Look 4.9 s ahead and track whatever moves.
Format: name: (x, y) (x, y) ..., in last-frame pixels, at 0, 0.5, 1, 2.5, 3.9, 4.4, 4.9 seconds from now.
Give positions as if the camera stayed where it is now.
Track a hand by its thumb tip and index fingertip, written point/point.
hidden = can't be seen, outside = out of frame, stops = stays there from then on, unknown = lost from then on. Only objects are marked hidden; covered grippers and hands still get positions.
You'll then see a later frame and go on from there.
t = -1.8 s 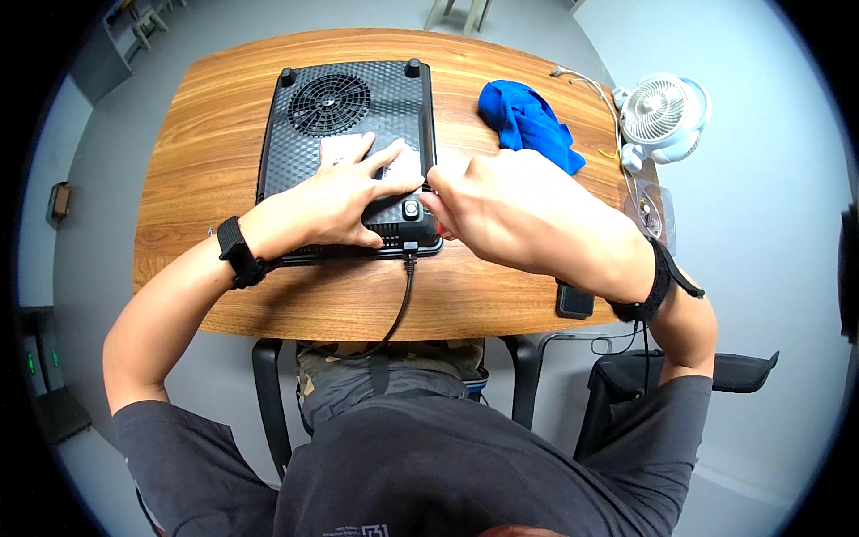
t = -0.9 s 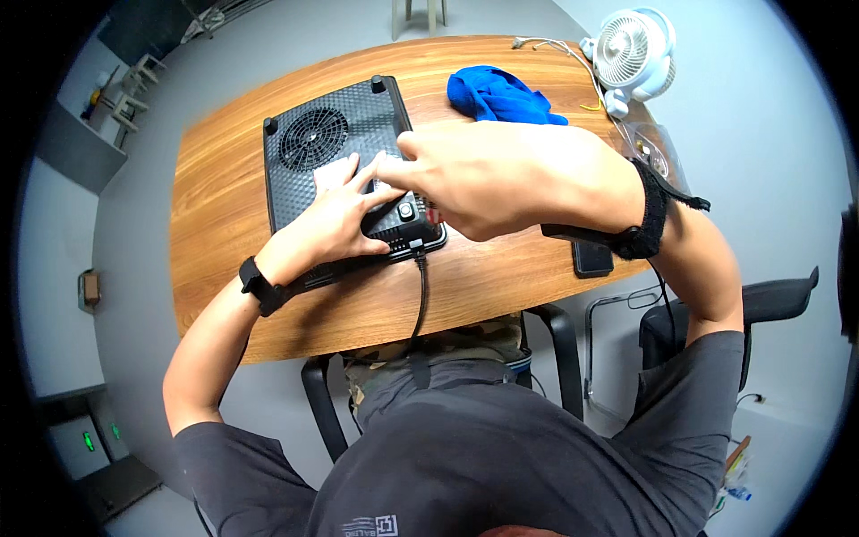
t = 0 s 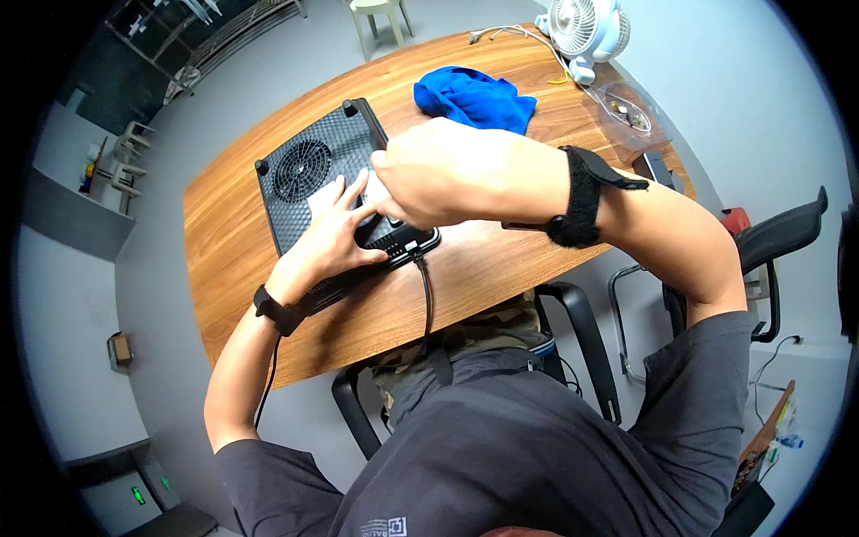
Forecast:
red and black screwdriver: hidden hidden hidden hidden hidden (322, 196) (275, 278)
left hand: (380, 260)/(387, 201) (380, 261)/(389, 200) (380, 260)/(387, 201) (381, 262)/(390, 200) (384, 260)/(395, 195) (292, 243)/(290, 227) (303, 307)/(303, 304)
right hand: (401, 197)/(404, 178) (409, 199)/(420, 184) (405, 214)/(389, 184) (417, 201)/(425, 190) (415, 217)/(424, 194) (326, 207)/(340, 176) (278, 284)/(280, 255)

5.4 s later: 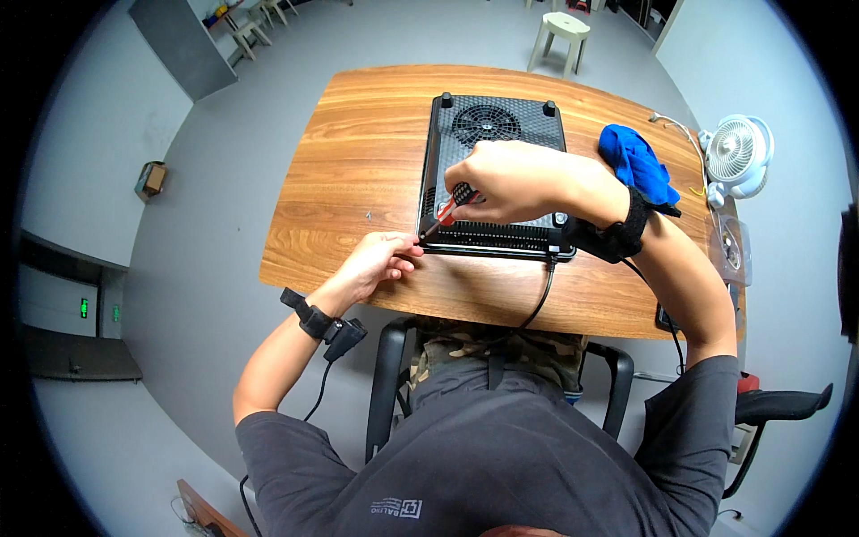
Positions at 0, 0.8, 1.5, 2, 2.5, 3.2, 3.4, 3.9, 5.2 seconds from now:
red and black screwdriver: (450, 208) (417, 210) (409, 212) (415, 210) (411, 204) (411, 200) (412, 200) (413, 201) (427, 209)
left hand: (412, 239)/(418, 242) (413, 218)/(411, 213) (421, 229)/(412, 213) (424, 227)/(413, 212) (419, 222)/(417, 211) (422, 222)/(411, 208) (423, 222)/(412, 210) (423, 224)/(415, 208) (410, 237)/(402, 226)
right hand: (458, 216)/(464, 193) (430, 208)/(432, 196) (417, 206)/(413, 190) (419, 200)/(416, 186) (422, 204)/(426, 190) (424, 207)/(418, 196) (418, 212)/(421, 189) (422, 211)/(425, 189) (438, 199)/(440, 176)

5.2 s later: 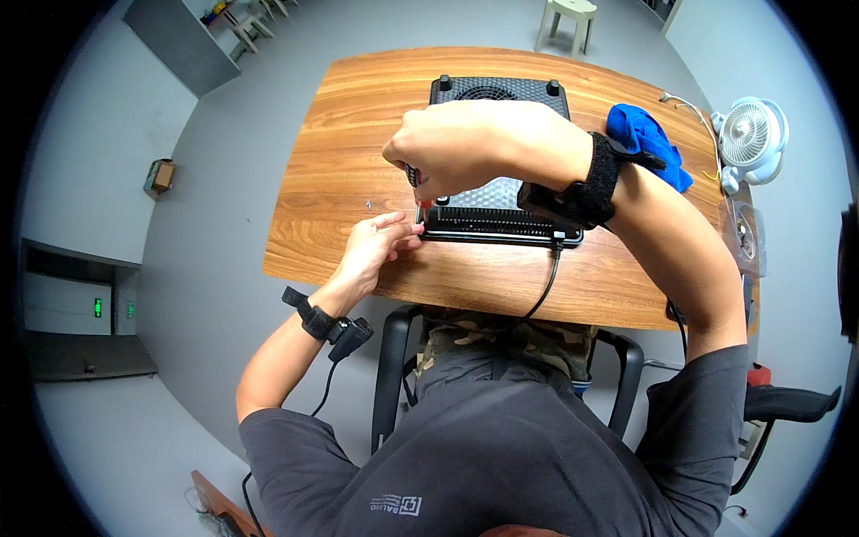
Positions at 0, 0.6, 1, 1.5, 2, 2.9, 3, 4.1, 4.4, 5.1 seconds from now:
right hand: (432, 185)/(434, 162) (443, 181)/(439, 166) (442, 180)/(436, 165) (432, 185)/(431, 165) (438, 182)/(435, 169) (437, 187)/(437, 176) (438, 187)/(437, 176) (401, 189)/(407, 184) (391, 190)/(406, 180) (384, 193)/(395, 192)

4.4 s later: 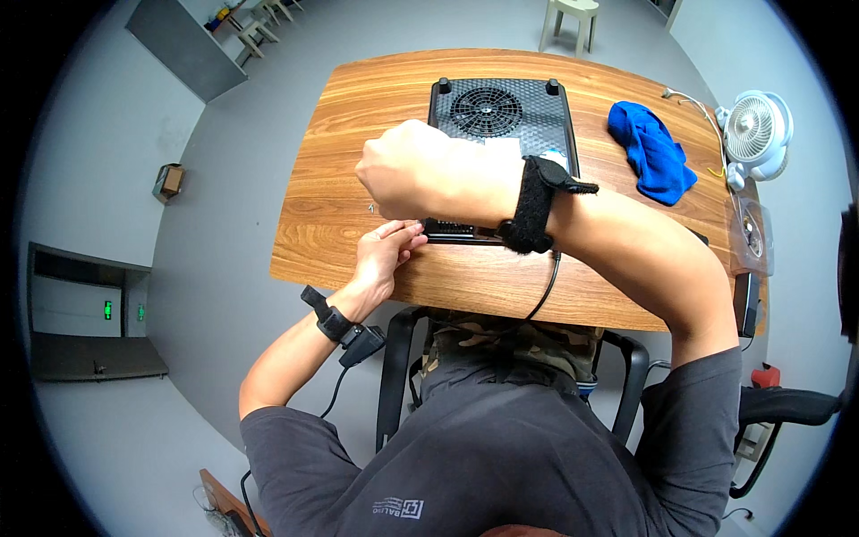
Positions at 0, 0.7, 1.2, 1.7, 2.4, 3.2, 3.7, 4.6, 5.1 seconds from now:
red and black screwdriver: hidden hidden hidden hidden (385, 214) (390, 174) (393, 168) (403, 166) (401, 171)
left hand: (413, 229)/(413, 224) (411, 229)/(413, 226) (408, 229)/(413, 224) (405, 229)/(414, 228) (382, 224)/(388, 218) (383, 221)/(381, 213) (383, 217)/(378, 214) (366, 215)/(361, 212) (375, 213)/(368, 213)
right hand: (388, 195)/(403, 184) (382, 197)/(393, 197) (376, 190)/(389, 191) (369, 189)/(384, 191) (359, 189)/(370, 185) (371, 147)/(404, 151) (374, 143)/(408, 146) (389, 142)/(414, 145) (388, 148)/(410, 145)

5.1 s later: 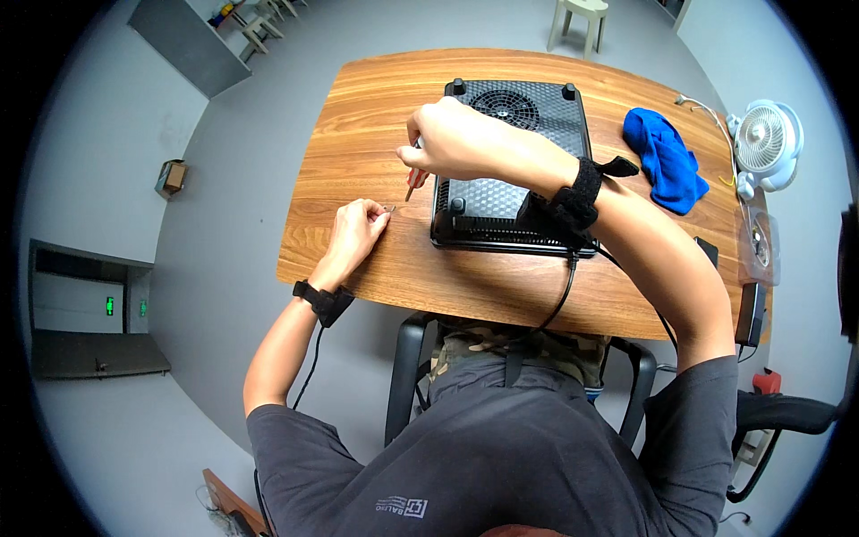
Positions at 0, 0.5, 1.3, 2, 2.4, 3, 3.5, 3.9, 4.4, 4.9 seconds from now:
red and black screwdriver: (417, 176) (413, 174) (446, 179) (436, 195) (431, 198) (420, 207) (424, 196) (430, 187) stops
left hand: (386, 215)/(379, 215) (390, 206)/(393, 201) (424, 225)/(425, 211) (434, 228)/(434, 216) (434, 226)/(435, 214) (438, 221)/(425, 202) (436, 216)/(428, 199) (444, 215)/(432, 194) (442, 211)/(437, 190) (441, 217)/(442, 189)
right hand: (404, 152)/(427, 148) (405, 147)/(423, 142) (423, 149)/(450, 149) (430, 196)/(433, 173) (424, 197)/(427, 174) (414, 225)/(409, 198) (424, 206)/(428, 174) (421, 206)/(436, 169) (410, 194)/(453, 178) (420, 197)/(442, 171)

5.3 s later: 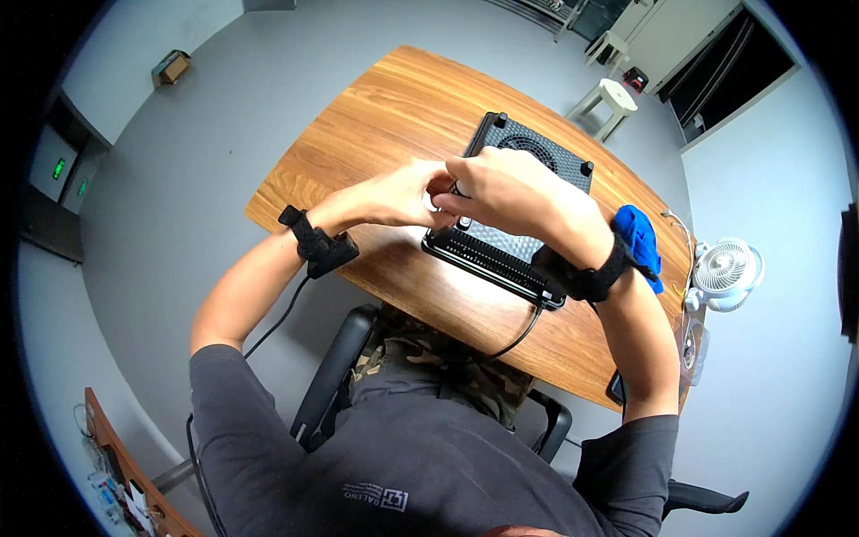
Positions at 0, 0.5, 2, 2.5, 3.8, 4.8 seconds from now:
red and black screwdriver: (454, 192) (447, 204) (544, 195) (564, 215) (616, 236) (661, 174)
left hand: (455, 224)/(461, 198) (452, 233)/(448, 214) (394, 202)/(394, 197) (450, 187)/(449, 179) (530, 194)/(533, 192) (556, 232)/(571, 201)
right hand: (442, 199)/(468, 193) (448, 211)/(467, 197) (560, 209)/(567, 200) (580, 231)/(581, 218) (632, 250)/(625, 244) (666, 174)/(672, 175)

